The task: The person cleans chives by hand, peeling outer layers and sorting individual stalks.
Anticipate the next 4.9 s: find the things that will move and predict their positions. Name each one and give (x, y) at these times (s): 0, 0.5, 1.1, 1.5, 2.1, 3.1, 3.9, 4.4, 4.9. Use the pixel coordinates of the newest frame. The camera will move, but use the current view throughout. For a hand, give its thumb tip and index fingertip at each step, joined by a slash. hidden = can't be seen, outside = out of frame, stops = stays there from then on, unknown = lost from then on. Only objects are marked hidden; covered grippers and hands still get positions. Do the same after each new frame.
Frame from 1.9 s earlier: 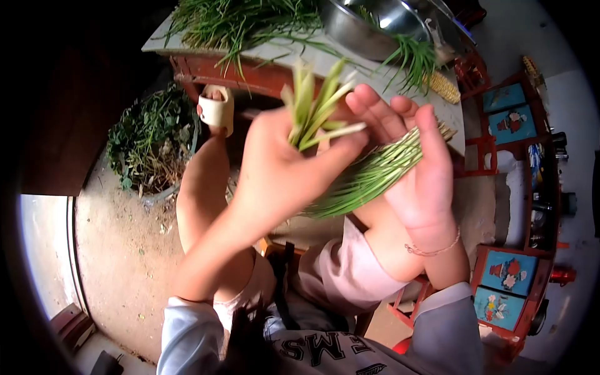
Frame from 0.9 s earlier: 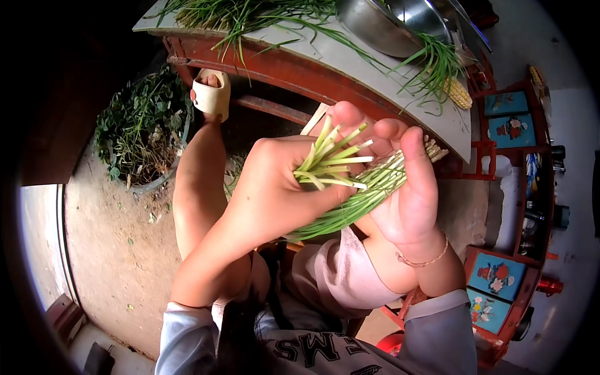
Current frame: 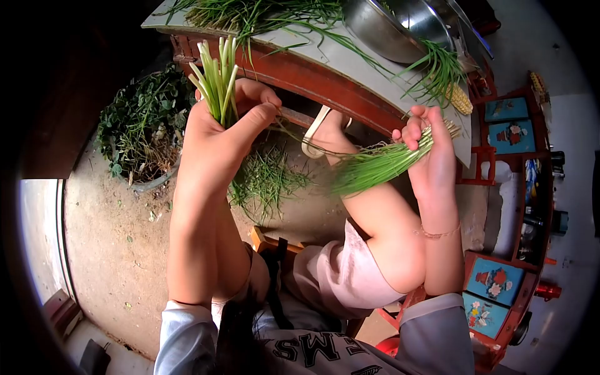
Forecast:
bunch of chives with pale stems: (220, 94) (196, 90) (247, 107) (223, 95) (266, 115) (287, 138) (291, 135) (265, 120) (273, 127)
bunch of chives with brown ends: (389, 162) (417, 161) (349, 160) (356, 177) (362, 179) (376, 185) (390, 171) (403, 168) (389, 156)
single chive stalk: (314, 146) (289, 128) (314, 132) (353, 114) (333, 140) (370, 145) (361, 144) (347, 126) (360, 133)
left hand: (273, 105)/(275, 103) (246, 95)/(250, 94) (302, 117)/(304, 111) (278, 96)/(284, 92) (317, 132)/(312, 129) (349, 164)/(339, 163) (332, 159)/(329, 154) (321, 146)/(318, 146) (337, 156)/(330, 156)
right hand: (434, 108)/(412, 110) (500, 142)/(492, 141) (307, 160)/(311, 151) (341, 130)/(327, 140) (336, 147)/(337, 166) (370, 151)/(358, 149) (374, 142)/(370, 147) (427, 115)/(426, 119) (344, 146)/(346, 142)

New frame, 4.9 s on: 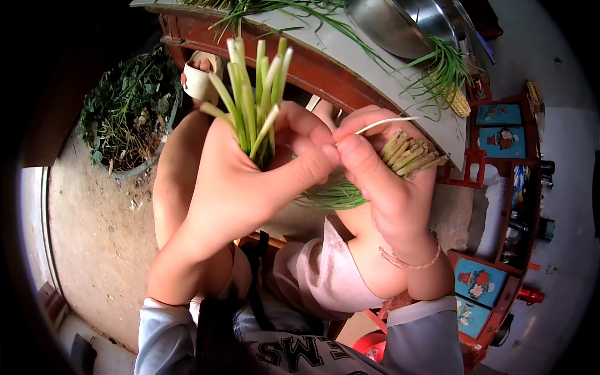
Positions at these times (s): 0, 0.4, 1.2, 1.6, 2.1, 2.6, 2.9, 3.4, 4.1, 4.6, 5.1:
bunch of chives with pale stems: (255, 117) (246, 119) (212, 113) (294, 136) (263, 148) (220, 155) (211, 144) (230, 161) (298, 129) (311, 136) (249, 96)
bunch of chives with brown ends: (394, 161) (386, 167) (392, 173) (412, 166) (388, 191) (380, 187) (366, 178) (348, 183) (370, 186) (361, 183) (349, 178)
single chive stalk: (361, 130) (348, 139) (323, 117) (350, 153) hidden hidden hidden hidden hidden hidden hidden
left hand: (331, 157)/(322, 155) (316, 145)/(308, 159) (288, 129)/(289, 147) (355, 182)/(350, 169) (250, 64)/(282, 108) (181, 61)/(162, 91) (166, 67)/(144, 104) (193, 55)/(192, 89) (349, 170)/(349, 152) (340, 164)/(339, 145) (308, 121)/(309, 120)
right hand: (341, 145)/(343, 140) (333, 144)/(333, 145) (404, 121)/(402, 112) (346, 158)/(343, 147) (404, 117)/(385, 101) (376, 122)/(362, 120) (329, 156)/(321, 158) (382, 107)/(346, 123) (433, 136)/(348, 75) (404, 142)/(318, 89) (379, 113)/(328, 98)

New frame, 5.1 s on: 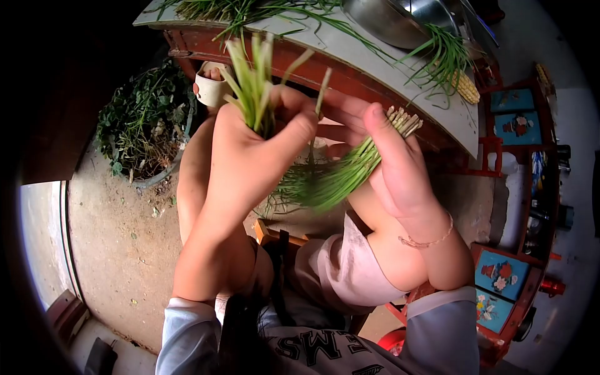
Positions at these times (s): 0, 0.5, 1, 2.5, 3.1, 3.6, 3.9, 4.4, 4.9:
bunch of chives with pale stems: (254, 98) (237, 93) (255, 112) (232, 121) (256, 126) (257, 124) (272, 123) (271, 153) (257, 146)
bunch of chives with brown ends: (354, 167) (366, 159) (377, 153) (372, 147) (377, 147) (393, 146) (393, 143) (373, 176) (363, 181)
single chive stalk: (319, 105) (307, 118) (326, 109) (329, 113) (332, 124) (330, 123) (339, 124) hidden hidden
left hand: (311, 116)/(312, 116) (290, 103)/(300, 107) (331, 149)/(317, 131) (298, 148)/(293, 152) (305, 140)/(311, 159) (302, 135)/(311, 158) (326, 143)/(332, 158) (264, 68)/(290, 96) (206, 80)/(209, 88)
right hand: (376, 103)/(329, 94) (321, 152)/(315, 144) (336, 140)/(336, 144) (318, 135)/(322, 127) (325, 135)/(323, 140) (348, 118)/(343, 118) (342, 126)/(339, 133) (383, 91)/(359, 109) (353, 112)/(336, 132)

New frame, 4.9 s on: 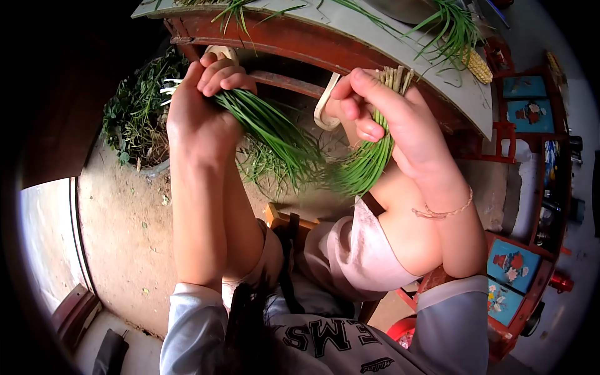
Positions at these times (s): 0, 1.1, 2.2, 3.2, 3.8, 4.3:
bunch of chives with pale stems: (258, 120) (318, 101) (204, 59) (236, 68) (177, 57) (215, 59)
bunch of chives with brown ends: (370, 150) (381, 121) (371, 140) (377, 120) (369, 133) (376, 134)
single chive stalk: hidden hidden (286, 72) (316, 71) (312, 92) (346, 91)
left hand: (204, 57)/(205, 63) (364, 122)/(354, 96) (275, 50)/(284, 52) (327, 89)/(320, 89) (240, 44)/(239, 52) (267, 72)/(260, 59)
right hand: (356, 75)/(339, 98) (408, 59)/(333, 53) (396, 55)/(357, 76) (327, 112)/(330, 116) (327, 129)/(337, 136) (334, 125)/(332, 129)

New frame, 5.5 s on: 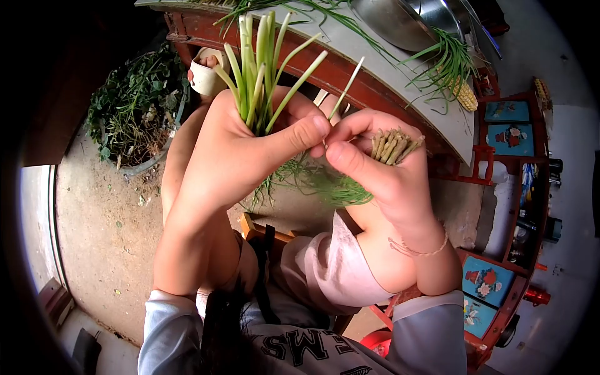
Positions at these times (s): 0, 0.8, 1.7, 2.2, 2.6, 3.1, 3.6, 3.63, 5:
bunch of chives with pale stems: (258, 94) (281, 105) (284, 108) (273, 105) (269, 106) (257, 98) (259, 94) (262, 96) (237, 93)
bunch of chives with brown ends: (380, 157) (402, 153) (405, 158) (401, 155) (393, 153) (393, 164) (396, 147) (396, 147) (391, 162)
single chive stalk: (336, 108) (367, 120) (362, 132) (362, 120) (359, 121) (347, 119) (344, 120) (347, 119) (327, 110)
left hand: (327, 124)/(320, 130) (350, 142)/(338, 151) (335, 117)/(343, 147) (337, 139)/(333, 137) (331, 133)/(328, 137) (316, 134)/(309, 136) (319, 133)/(315, 141) (322, 135)/(317, 141) (298, 117)/(298, 130)
right hand: (331, 147)/(328, 146) (356, 134)/(354, 142) (362, 134)/(355, 134) (358, 140)/(357, 133) (348, 136)/(354, 137) (427, 98)/(426, 101) (346, 125)/(348, 124) (347, 126)/(349, 125) (414, 104)/(409, 107)

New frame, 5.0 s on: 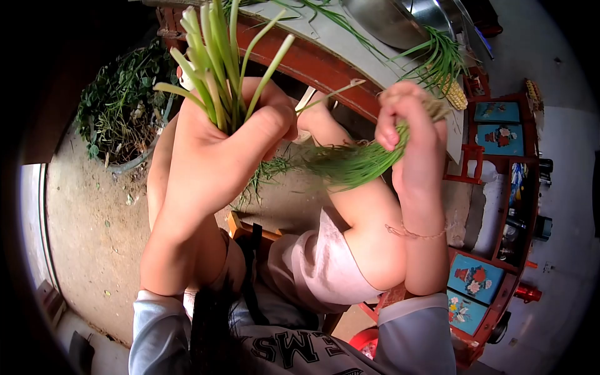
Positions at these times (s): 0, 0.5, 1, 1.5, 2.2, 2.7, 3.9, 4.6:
bunch of chives with pale stems: (222, 84) (245, 93) (243, 94) (237, 92) (233, 94) (196, 79) (245, 99) (208, 80)
bunch of chives with brown ends: (380, 157) (389, 136) (373, 145) (376, 142) (372, 150) (371, 161) (372, 153) (364, 170)
single chive stalk: (314, 102) (328, 114) (327, 118) (325, 116) (320, 127) (301, 110) (325, 137) (308, 117)
left hand: (283, 109)/(283, 123) (301, 124)/(303, 142) (303, 123)/(300, 135) (300, 111)/(291, 132) (291, 115)/(285, 131) (262, 99)/(263, 118) (303, 129)/(297, 138) (279, 97)/(270, 117)
right hand: (403, 99)/(398, 103) (332, 115)/(332, 115) (318, 126)/(320, 121) (323, 128)/(327, 123) (317, 135)/(324, 133) (356, 127)/(354, 137) (322, 148)/(323, 142) (344, 119)/(341, 116)

